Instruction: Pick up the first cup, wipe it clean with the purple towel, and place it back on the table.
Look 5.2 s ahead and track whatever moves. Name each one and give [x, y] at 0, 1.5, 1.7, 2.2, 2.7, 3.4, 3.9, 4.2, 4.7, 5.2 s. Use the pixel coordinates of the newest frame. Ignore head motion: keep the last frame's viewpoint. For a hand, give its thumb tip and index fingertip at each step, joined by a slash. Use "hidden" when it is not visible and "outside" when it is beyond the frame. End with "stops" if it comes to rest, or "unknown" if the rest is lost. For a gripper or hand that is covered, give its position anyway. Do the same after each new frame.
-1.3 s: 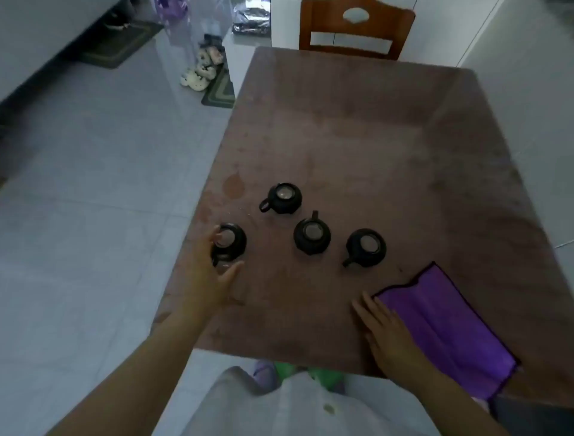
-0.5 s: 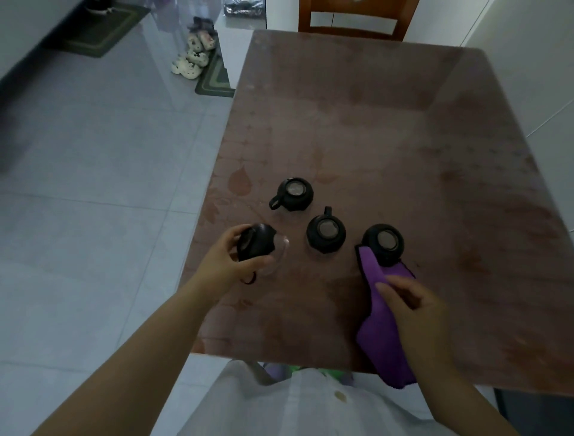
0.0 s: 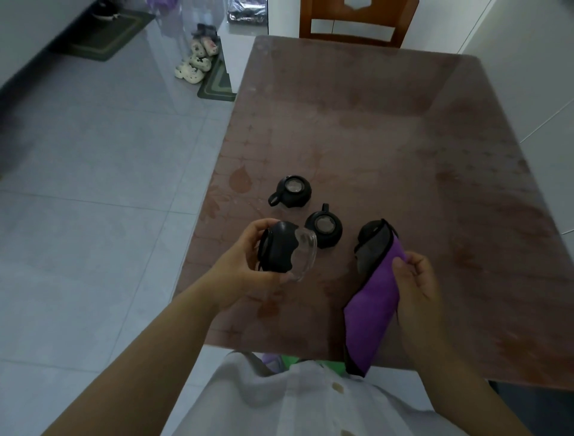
black and clear glass cup: [286, 248] [352, 277] [371, 279] [379, 269] [371, 268] [362, 260] [368, 259] [377, 262] [392, 260] [392, 242]
purple towel: [372, 297] [412, 327] [409, 339] [438, 344] [406, 332] [442, 303] [445, 320] [433, 318] [423, 331] [426, 317]
left hand: [288, 283]/[287, 228] [374, 311]/[357, 240] [380, 318]/[373, 244] [388, 314]/[368, 236] [409, 303]/[372, 239] [386, 292]/[371, 232] [388, 292]/[384, 230] [392, 294]/[393, 233] [416, 308]/[392, 217] [405, 257]/[379, 220]
right hand: [394, 259]/[390, 259] [372, 266]/[359, 238] [398, 242]/[371, 233] [409, 283]/[390, 222] [396, 260]/[384, 230] [432, 237]/[438, 213] [419, 248]/[408, 210] [411, 243]/[395, 214] [433, 244]/[397, 218] [431, 255]/[431, 216]

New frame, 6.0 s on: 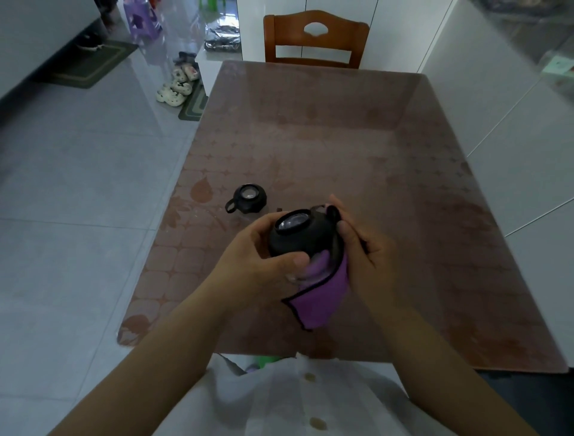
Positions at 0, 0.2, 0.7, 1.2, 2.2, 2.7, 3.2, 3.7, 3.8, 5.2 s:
black and clear glass cup: [303, 241] [298, 235] [298, 241] [299, 230] [290, 230] [286, 229] [300, 233] [303, 228] [305, 229] [297, 228]
purple towel: [321, 289] [322, 280] [313, 275] [329, 268] [321, 284] [324, 259] [329, 263] [315, 273] [308, 282] [305, 270]
left hand: [314, 265]/[302, 220] [304, 261]/[297, 218] [302, 248]/[298, 228] [284, 230]/[291, 217] [313, 263]/[291, 206] [309, 260]/[302, 201] [307, 263]/[303, 208] [301, 225]/[302, 217] [292, 228]/[296, 220] [301, 235]/[304, 218]
right hand: [336, 225]/[321, 208] [343, 231]/[344, 206] [315, 224]/[300, 207] [331, 230]/[332, 210] [317, 215]/[307, 207] [300, 224]/[287, 199] [330, 211]/[317, 195] [321, 212]/[306, 193] [322, 212]/[312, 194] [325, 211]/[309, 190]

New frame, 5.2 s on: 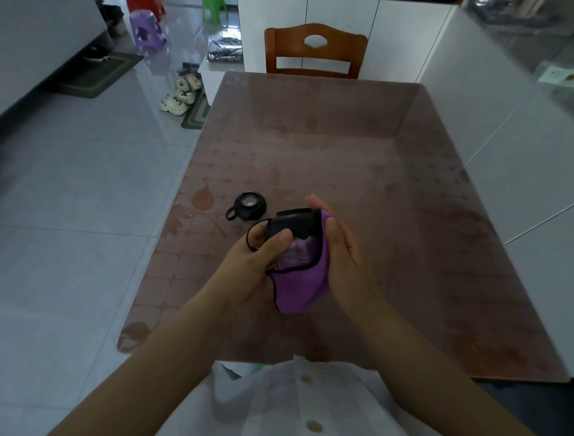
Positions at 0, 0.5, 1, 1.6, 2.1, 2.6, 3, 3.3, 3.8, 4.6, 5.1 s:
black and clear glass cup: [294, 236] [294, 228] [307, 229] [283, 239] [290, 252] [291, 244] [290, 244] [302, 245] [284, 250] [291, 252] [299, 269]
purple towel: [302, 277] [310, 272] [314, 281] [320, 294] [309, 288] [315, 291] [309, 298] [319, 297] [301, 301] [327, 288] [344, 291]
left hand: [298, 242]/[302, 226] [297, 234]/[297, 218] [299, 229]/[282, 202] [292, 242]/[280, 224] [314, 267]/[309, 239] [291, 242]/[290, 236] [293, 258]/[288, 232] [302, 256]/[306, 243] [301, 275]/[298, 230] [292, 295]/[298, 229] [298, 306]/[307, 235]
right hand: [322, 219]/[306, 199] [326, 215]/[317, 187] [324, 233]/[332, 193] [335, 224]/[328, 199] [307, 233]/[298, 201] [340, 228]/[329, 201] [325, 228]/[312, 202] [341, 232]/[329, 205] [298, 242]/[301, 216] [309, 219]/[289, 200] [338, 224]/[313, 207]

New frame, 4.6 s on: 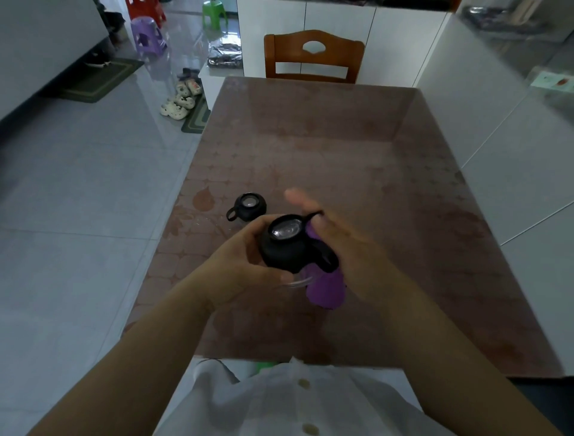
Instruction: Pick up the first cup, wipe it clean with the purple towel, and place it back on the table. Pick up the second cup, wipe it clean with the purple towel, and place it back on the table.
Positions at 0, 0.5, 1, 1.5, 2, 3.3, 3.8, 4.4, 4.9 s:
black and clear glass cup: [291, 246] [299, 262] [297, 267] [257, 259] [211, 257] stops
black and clear glass cup: [270, 230] [270, 230] [270, 230] [270, 230] [270, 230] [277, 224] [263, 209] [279, 227] [282, 237]
purple towel: [326, 281] [342, 285] [329, 297] [320, 303] [317, 314] [329, 315] [339, 280] [307, 283] [318, 284]
left hand: [292, 288]/[298, 226] [298, 301]/[307, 231] [297, 302]/[305, 234] [267, 295]/[257, 240] [231, 269]/[206, 250] [290, 250]/[272, 219] [281, 244]/[273, 210] [297, 264]/[288, 216] [301, 264]/[287, 215]
right hand: [308, 215]/[289, 197] [336, 220]/[312, 205] [336, 228]/[306, 217] [333, 237]/[316, 227] [314, 291]/[318, 262] [348, 299]/[352, 285] [353, 237]/[347, 233] [314, 222]/[305, 205] [324, 227]/[317, 204]

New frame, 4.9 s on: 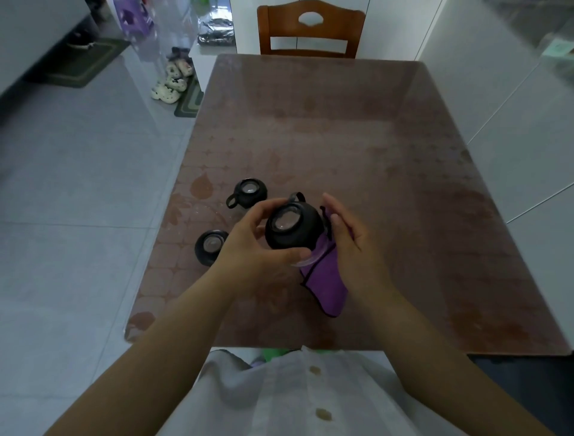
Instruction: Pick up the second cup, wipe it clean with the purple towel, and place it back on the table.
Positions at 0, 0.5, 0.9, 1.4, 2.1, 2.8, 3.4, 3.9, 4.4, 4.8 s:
black and clear glass cup: [295, 229] [299, 219] [300, 221] [306, 213] [288, 217] [292, 224] [297, 232] [310, 245] [317, 266] [309, 270]
purple towel: [326, 272] [325, 255] [311, 297] [318, 299] [316, 233] [314, 245] [324, 261] [331, 279] [324, 308] [327, 294]
left hand: [307, 252]/[291, 202] [312, 243]/[291, 202] [282, 241]/[274, 202] [302, 246]/[291, 210] [313, 244]/[293, 207] [311, 250]/[298, 216] [311, 251]/[293, 215] [308, 267]/[298, 210] [312, 280]/[301, 198] [321, 265]/[298, 208]
right hand: [331, 212]/[322, 189] [291, 249]/[318, 197] [320, 239]/[307, 220] [336, 221]/[301, 220] [307, 216]/[297, 201] [309, 230]/[296, 210] [322, 238]/[305, 222] [334, 212]/[324, 188] [314, 254]/[314, 210] [340, 231]/[315, 210]

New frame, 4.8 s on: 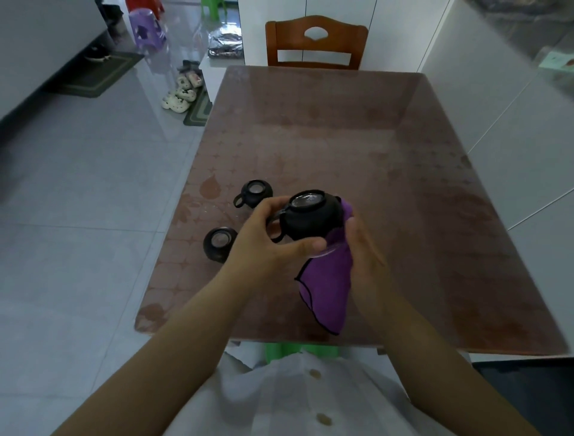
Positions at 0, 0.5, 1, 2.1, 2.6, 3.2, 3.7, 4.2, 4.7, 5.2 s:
black and clear glass cup: [311, 220] [307, 230] [316, 236] [324, 246] [310, 228] [316, 217] [323, 207] [319, 216] [339, 220] [334, 215]
purple towel: [328, 279] [352, 270] [354, 261] [350, 269] [352, 254] [324, 261] [331, 251] [348, 236] [331, 260] [352, 250]
left hand: [323, 249]/[302, 200] [321, 255]/[308, 199] [324, 265]/[316, 207] [328, 279]/[323, 213] [314, 259]/[305, 199] [316, 235]/[305, 202] [348, 222]/[323, 187] [326, 226]/[311, 207] [334, 227]/[338, 218] [344, 226]/[341, 212]
right hand: [341, 219]/[318, 202] [310, 209]/[296, 204] [321, 210]/[315, 186] [327, 217]/[314, 184] [361, 199]/[344, 184] [346, 188]/[314, 189] [356, 185]/[351, 162] [366, 176]/[331, 178] [365, 186]/[331, 183] [361, 185]/[357, 172]

